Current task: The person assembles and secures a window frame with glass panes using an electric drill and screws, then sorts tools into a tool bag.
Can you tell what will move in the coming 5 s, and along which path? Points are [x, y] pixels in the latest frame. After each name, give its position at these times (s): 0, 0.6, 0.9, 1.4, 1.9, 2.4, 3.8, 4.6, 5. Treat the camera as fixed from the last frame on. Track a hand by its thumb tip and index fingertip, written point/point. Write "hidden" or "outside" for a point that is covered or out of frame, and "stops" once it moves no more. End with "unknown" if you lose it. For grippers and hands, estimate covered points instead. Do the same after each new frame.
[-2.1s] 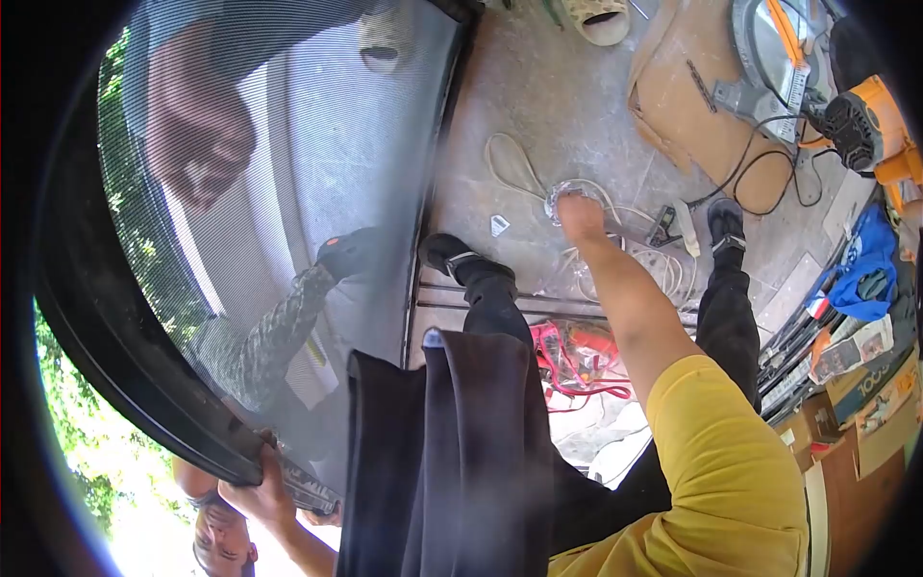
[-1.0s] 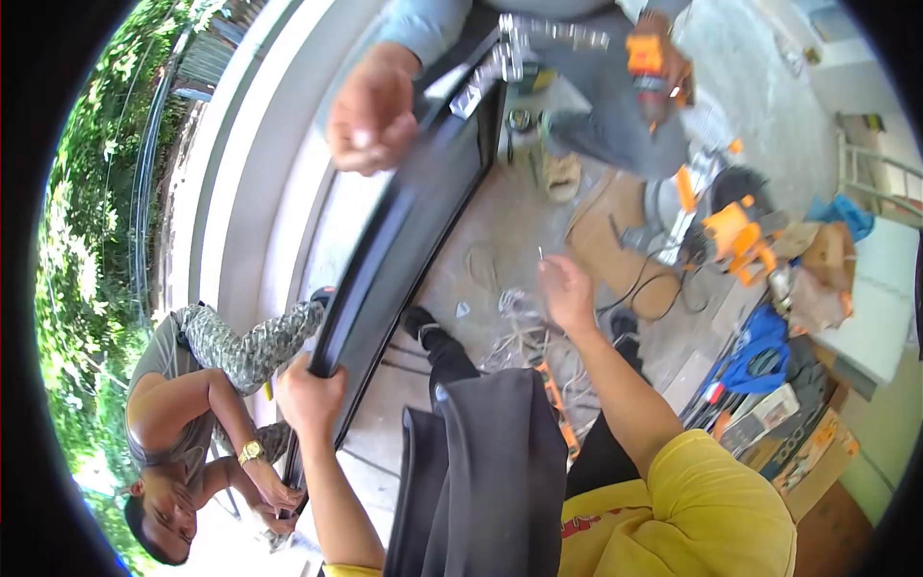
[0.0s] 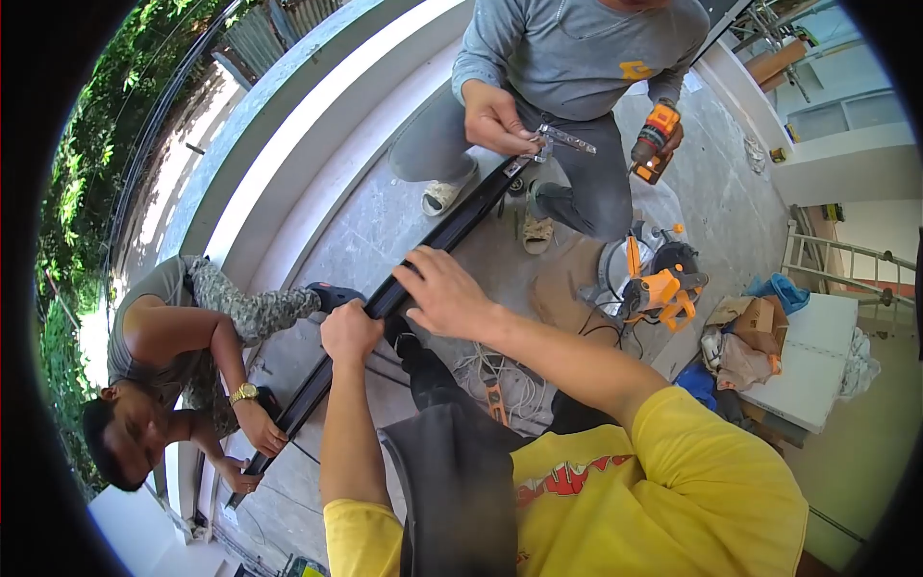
black-framed mesh window screen: [387, 300] [388, 295] [390, 293] [386, 291] [361, 316] [354, 317] [392, 303] [394, 299] [384, 296]
left hand: [374, 318]/[361, 315] [373, 320]/[362, 316] [374, 320]/[361, 316] [354, 316]/[338, 318] [308, 319]/[288, 305] [301, 322]/[287, 313] [364, 316]/[349, 314] [374, 319]/[359, 316] [373, 318]/[361, 317]
right hand: [412, 286]/[409, 266] [418, 280]/[416, 262] [413, 271]/[404, 253] [509, 353]/[507, 353] [483, 345]/[479, 341] [486, 333]/[484, 334] [554, 293]/[551, 293] [464, 342]/[459, 325] [410, 299]/[408, 263]

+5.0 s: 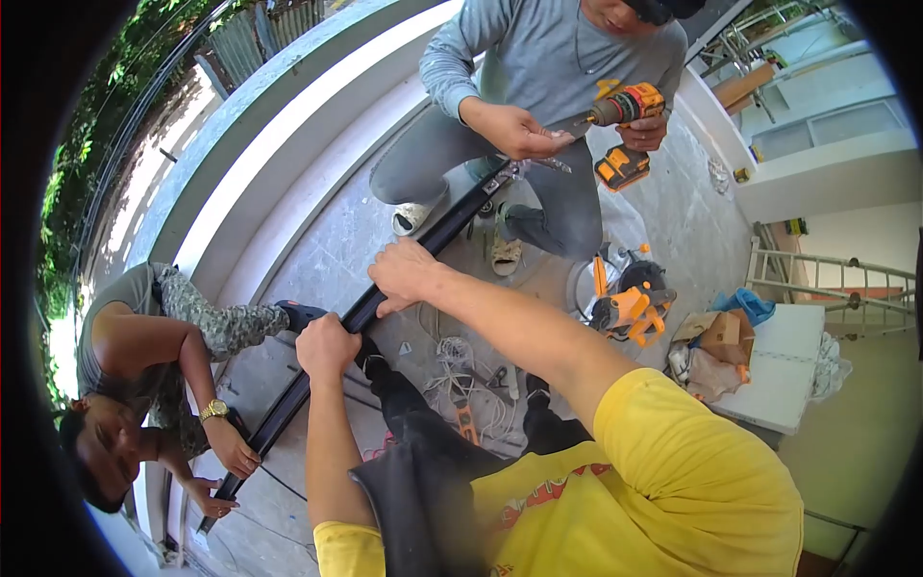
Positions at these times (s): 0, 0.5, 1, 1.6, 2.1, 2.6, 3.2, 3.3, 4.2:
black-framed mesh window screen: [361, 310] [308, 378] [357, 316] stops

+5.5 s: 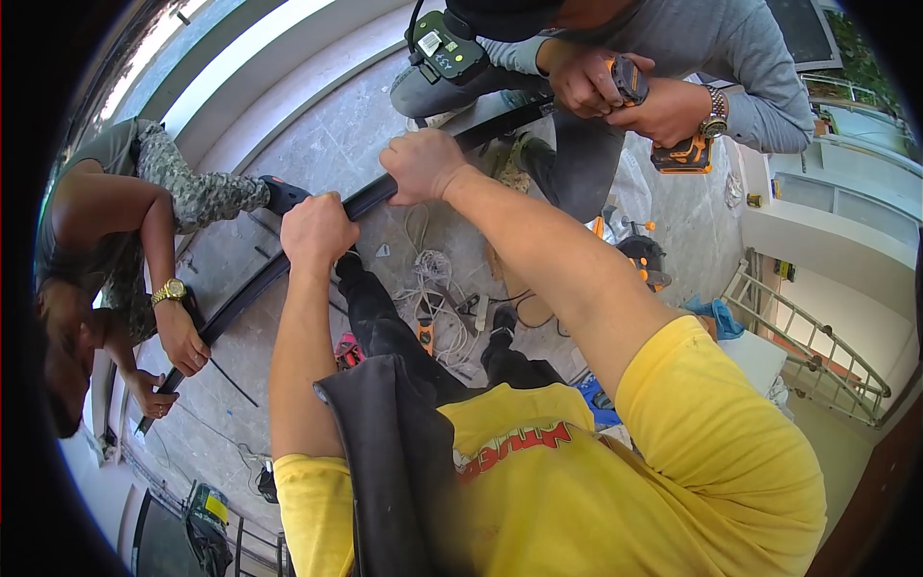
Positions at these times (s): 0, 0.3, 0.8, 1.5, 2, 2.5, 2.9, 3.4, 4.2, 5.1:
black-framed mesh window screen: [363, 201] [363, 201] [363, 200] [363, 200] [363, 200] [361, 202] [372, 209] [390, 248] stops
left hand: [340, 224]/[333, 215] [340, 223]/[332, 216] [341, 223]/[332, 215] [343, 224]/[331, 215] [341, 224]/[331, 215] [343, 220]/[330, 213] [341, 217]/[327, 209] [470, 271]/[438, 231] outside [706, 453]/[695, 431]

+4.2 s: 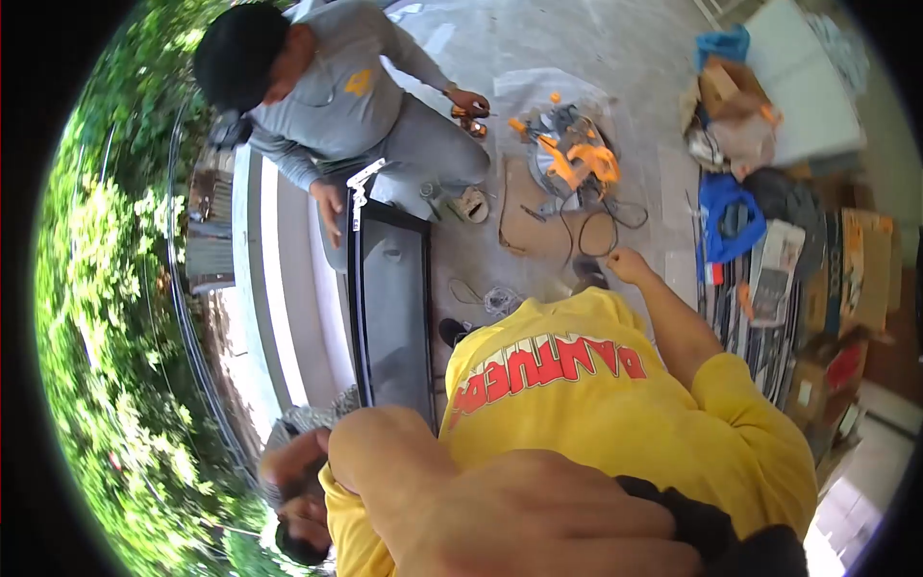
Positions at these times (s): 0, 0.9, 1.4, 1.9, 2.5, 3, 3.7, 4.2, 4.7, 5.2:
left hand: outside [677, 258]/[653, 245] [622, 308]/[603, 313] unknown
right hand: [604, 262]/[609, 262] [689, 199]/[689, 202] [708, 232]/[705, 227] [650, 178]/[653, 176] [624, 173]/[623, 167] [635, 194]/[635, 187] [612, 184]/[611, 179] [611, 195]/[607, 189] [609, 169]/[607, 163] [586, 193]/[585, 190]

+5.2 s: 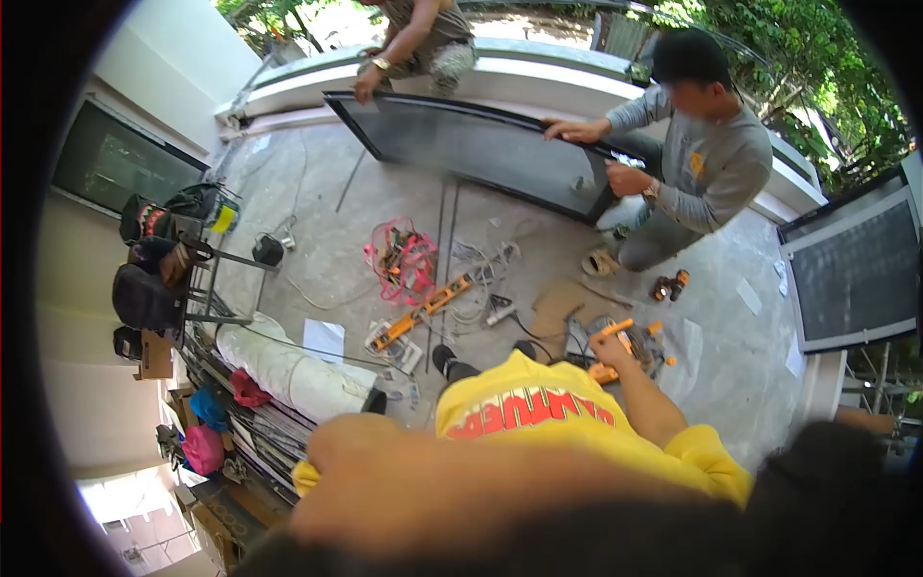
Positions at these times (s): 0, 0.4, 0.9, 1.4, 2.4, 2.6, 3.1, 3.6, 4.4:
left hand: [545, 399]/[551, 415] [553, 428]/[554, 432] [555, 479]/[553, 449] [442, 363]/[431, 353] [436, 431]/[436, 433] [430, 419]/[432, 424] [412, 400]/[414, 404] [383, 405]/[384, 411] [375, 398]/[376, 403]
right hand: [587, 344]/[589, 347] [598, 370]/[602, 376] [587, 350]/[593, 353] [597, 387]/[602, 395] [591, 361]/[595, 363] [592, 368]/[597, 370] [572, 369]/[577, 372] [541, 372]/[543, 376] [532, 408]/[536, 411]

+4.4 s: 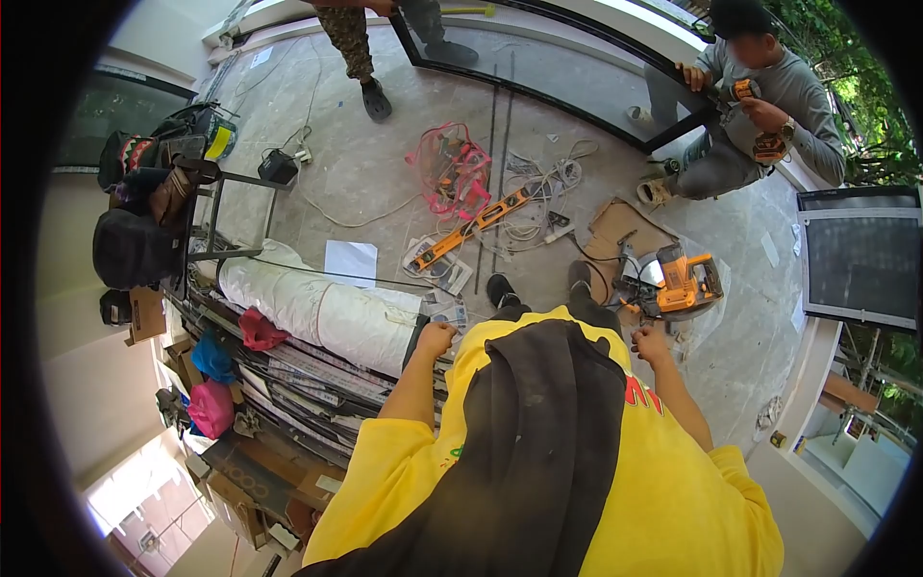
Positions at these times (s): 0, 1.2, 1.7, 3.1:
left hand: [454, 328]/[453, 333] [439, 302]/[437, 306] [442, 314]/[442, 319] [452, 323]/[451, 331]
right hand: [631, 333]/[632, 336] [613, 356]/[612, 358] [619, 346]/[618, 348] [630, 334]/[630, 337]

